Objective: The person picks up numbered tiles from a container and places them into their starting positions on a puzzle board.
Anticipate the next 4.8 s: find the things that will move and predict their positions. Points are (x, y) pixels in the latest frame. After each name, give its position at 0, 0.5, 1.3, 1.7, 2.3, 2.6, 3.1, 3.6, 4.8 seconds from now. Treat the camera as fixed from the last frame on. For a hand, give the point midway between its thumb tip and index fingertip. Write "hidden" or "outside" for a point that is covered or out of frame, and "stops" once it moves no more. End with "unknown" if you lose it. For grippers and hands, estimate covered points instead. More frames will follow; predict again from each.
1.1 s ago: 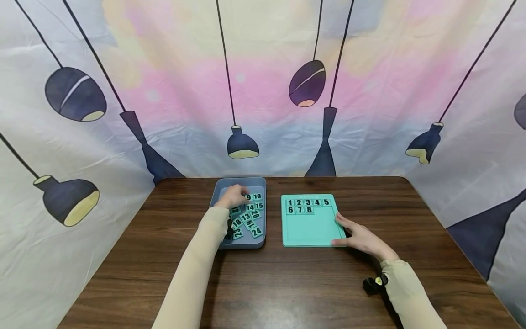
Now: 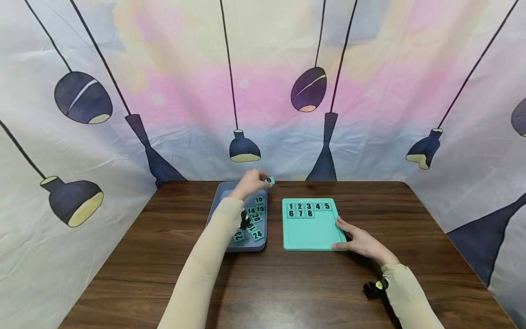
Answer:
mint green number 9 tile: (270, 180) (307, 179) (319, 206) (319, 213) stops
left hand: (265, 181) (303, 180) (316, 209) (316, 215) (316, 215) (316, 214) (315, 213) (314, 202) (259, 187)

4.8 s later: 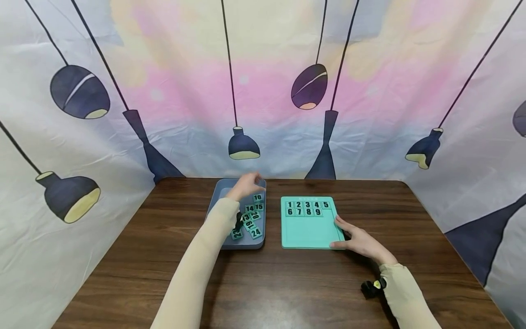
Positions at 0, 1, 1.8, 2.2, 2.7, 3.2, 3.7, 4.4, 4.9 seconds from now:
mint green number 10 tile: (258, 197) (257, 197) (257, 194) (257, 176) (274, 170) (313, 172) (332, 196) (331, 211) (328, 211)
left hand: (258, 185) (252, 198) (251, 195) (250, 178) (268, 171) (307, 173) (327, 196) (325, 212) (322, 213)

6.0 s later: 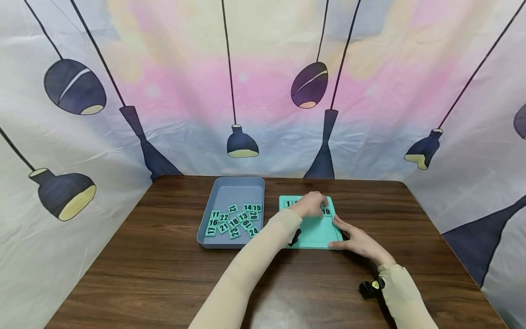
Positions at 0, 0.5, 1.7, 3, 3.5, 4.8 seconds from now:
mint green number 11 tile: (215, 215) (215, 215) (215, 215) (215, 215) (216, 212) (219, 205)
left hand: (320, 210) (308, 198) (215, 198) (206, 216) (206, 212) (211, 209)

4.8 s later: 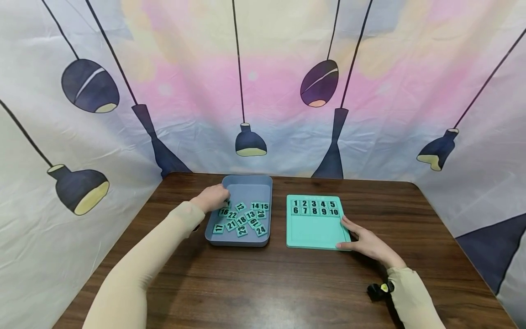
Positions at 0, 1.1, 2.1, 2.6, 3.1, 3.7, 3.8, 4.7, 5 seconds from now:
mint green number 11 tile: (227, 203) (245, 198) (278, 179) (316, 188) (317, 202) (308, 210) (306, 211) (299, 216) (297, 217)
left hand: (219, 206) (238, 198) (272, 179) (310, 188) (312, 203) (303, 211) (302, 212) (294, 217) (293, 218)

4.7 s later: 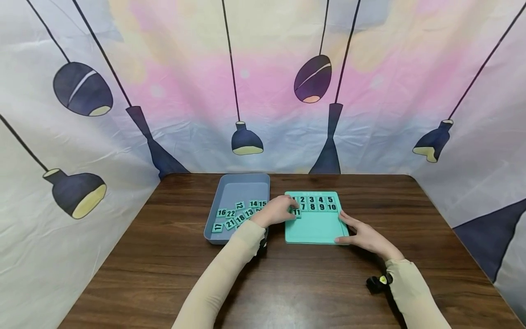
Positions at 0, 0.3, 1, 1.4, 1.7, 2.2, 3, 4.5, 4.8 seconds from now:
left hand: (292, 214) (291, 215) (289, 215) (288, 214) (292, 210) (289, 197) (250, 186) (239, 201) (238, 202)

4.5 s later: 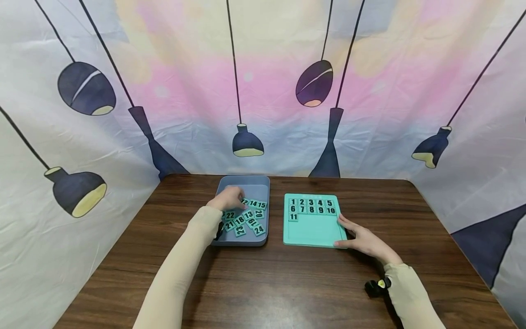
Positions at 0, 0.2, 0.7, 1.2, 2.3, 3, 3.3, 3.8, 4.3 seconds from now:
mint green number 12 tile: (244, 202) (244, 203) (245, 203) (255, 191) (311, 199) (306, 214) (304, 216) stops
left hand: (239, 203) (238, 204) (236, 207) (247, 195) (303, 202) (296, 217) stops

